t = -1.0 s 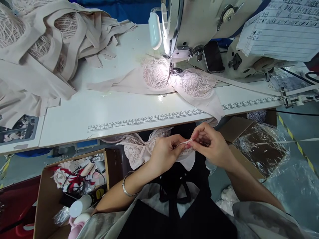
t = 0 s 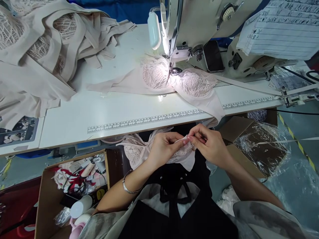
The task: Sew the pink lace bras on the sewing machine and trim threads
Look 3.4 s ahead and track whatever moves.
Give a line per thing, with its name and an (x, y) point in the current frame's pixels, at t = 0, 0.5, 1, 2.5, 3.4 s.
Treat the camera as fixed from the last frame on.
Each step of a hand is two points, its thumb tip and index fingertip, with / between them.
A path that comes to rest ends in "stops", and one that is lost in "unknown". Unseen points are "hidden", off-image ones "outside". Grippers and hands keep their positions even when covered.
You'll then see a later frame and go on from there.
pale pink lace bra: (159, 150) (160, 150) (160, 149) (164, 151) (164, 145)
small dark thread snips: (201, 138) (196, 136) (195, 138) hidden (230, 123)
left hand: (191, 140)/(189, 144) (190, 140)/(189, 144) (191, 139)/(189, 145) (145, 146)/(141, 146) (145, 139)/(141, 139)

